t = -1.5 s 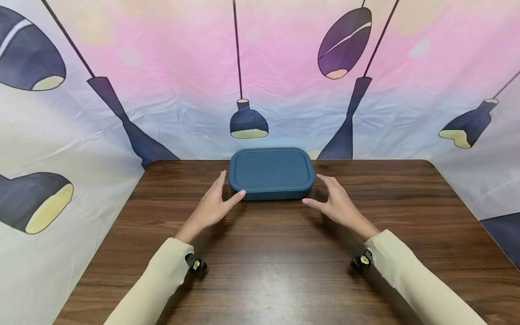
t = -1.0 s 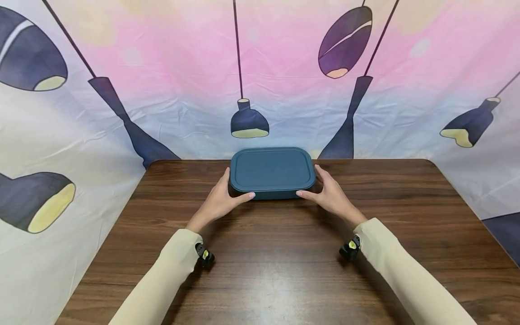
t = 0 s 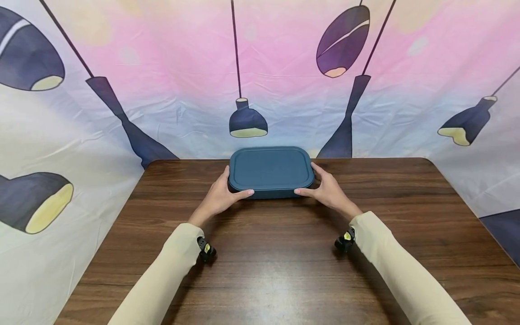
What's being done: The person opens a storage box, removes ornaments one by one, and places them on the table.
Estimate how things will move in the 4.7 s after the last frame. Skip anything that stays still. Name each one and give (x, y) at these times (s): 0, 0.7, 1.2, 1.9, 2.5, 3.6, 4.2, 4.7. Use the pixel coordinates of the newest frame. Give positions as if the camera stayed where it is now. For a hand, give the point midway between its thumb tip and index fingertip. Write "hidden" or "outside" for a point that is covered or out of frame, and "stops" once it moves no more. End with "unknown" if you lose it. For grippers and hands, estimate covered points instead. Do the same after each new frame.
teal box lid: (271, 168) (271, 165) (272, 166) (273, 179) (275, 195) (280, 220) (279, 226) (279, 228)
left hand: (232, 176) (232, 173) (232, 175) (229, 190) (229, 206) (231, 235) (233, 239) (234, 241)

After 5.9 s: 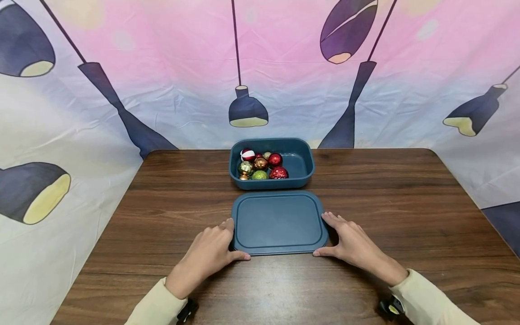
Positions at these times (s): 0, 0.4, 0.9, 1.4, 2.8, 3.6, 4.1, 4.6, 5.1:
left hand: (234, 241) (234, 241) (233, 220) (226, 189) (226, 167) stops
right hand: (313, 234) (313, 234) (310, 226) (288, 217) (280, 185) (277, 169) (274, 169) stops

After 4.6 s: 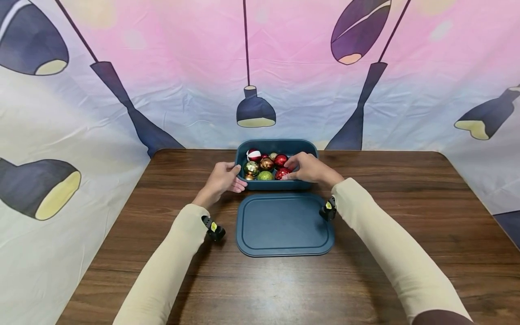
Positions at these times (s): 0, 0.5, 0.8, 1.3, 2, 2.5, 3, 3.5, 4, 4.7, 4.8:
red ornament with white dots: (284, 175) (284, 175) (285, 174) (291, 168) (313, 156) (337, 151) (351, 154) (344, 163) (336, 168) stops
right hand: (279, 172) (279, 173) (279, 173) (285, 165) (307, 151) (331, 147) (345, 150) (340, 160) (332, 164) stops

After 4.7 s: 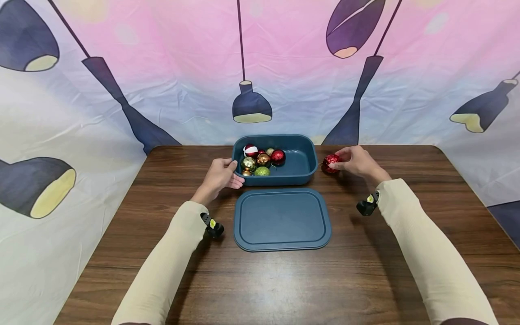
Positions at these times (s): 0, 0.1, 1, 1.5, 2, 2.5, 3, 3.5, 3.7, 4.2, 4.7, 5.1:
shiny red ornament: (278, 157) (278, 157) (278, 157) (278, 157) (278, 157) (278, 157) (278, 157) (278, 157) (278, 157) (278, 157) (283, 152) (288, 144)
right hand: (328, 160) (328, 160) (331, 155) (326, 147) (307, 148) (287, 154) (278, 157) (273, 155) (272, 155) (270, 155) (274, 151) (280, 143)

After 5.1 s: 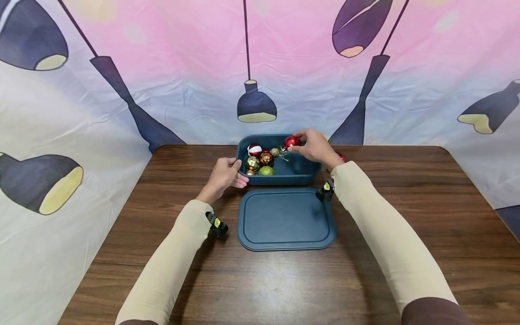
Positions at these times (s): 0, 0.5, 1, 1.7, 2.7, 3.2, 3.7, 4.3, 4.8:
shiny red ornament: (292, 144) (309, 137) (331, 139) (356, 147) (359, 163) stops
right hand: (285, 142) (301, 136) (324, 139) (349, 147) (354, 162) (354, 162) (355, 163) (359, 159) (357, 152)

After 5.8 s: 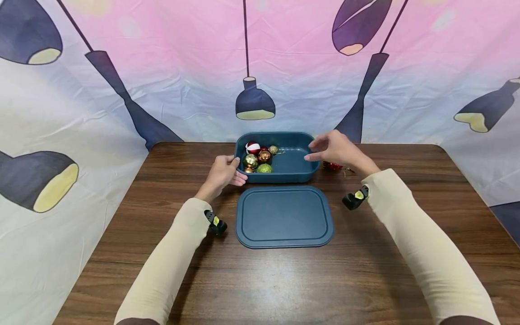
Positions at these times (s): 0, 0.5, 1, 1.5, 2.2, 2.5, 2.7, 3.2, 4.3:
lime green ornament: (265, 169) (265, 169) (265, 169) (263, 169) (268, 167) (273, 164) (277, 163) (289, 156) (327, 152)
right hand: (302, 154) (275, 163) (262, 168) (259, 168) (263, 166) (267, 163) (270, 161) (282, 154) (321, 150)

